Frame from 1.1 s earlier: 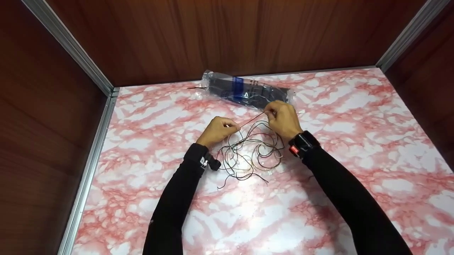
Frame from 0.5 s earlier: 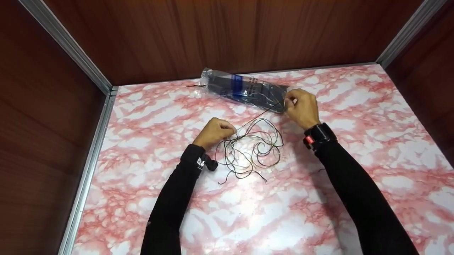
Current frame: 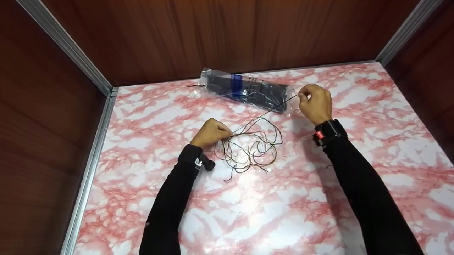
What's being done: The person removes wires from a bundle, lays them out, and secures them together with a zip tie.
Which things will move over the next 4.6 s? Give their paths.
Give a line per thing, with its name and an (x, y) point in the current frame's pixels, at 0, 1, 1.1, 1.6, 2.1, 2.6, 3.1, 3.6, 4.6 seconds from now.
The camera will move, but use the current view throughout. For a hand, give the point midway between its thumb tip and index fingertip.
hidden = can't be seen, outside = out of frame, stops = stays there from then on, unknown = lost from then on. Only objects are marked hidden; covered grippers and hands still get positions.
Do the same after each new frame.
bundle of thin colored wires: (250, 145) (248, 144) (248, 144) (248, 144) (249, 143) (244, 149) (237, 136) (239, 131) (244, 126)
left hand: (235, 132) (234, 134) (234, 134) (234, 135) (236, 130) (238, 132) (229, 132) (219, 130) (218, 126)
right hand: (303, 93) (301, 99) (300, 97) (301, 91) (285, 100) (241, 131) (253, 131) (277, 128) (293, 120)

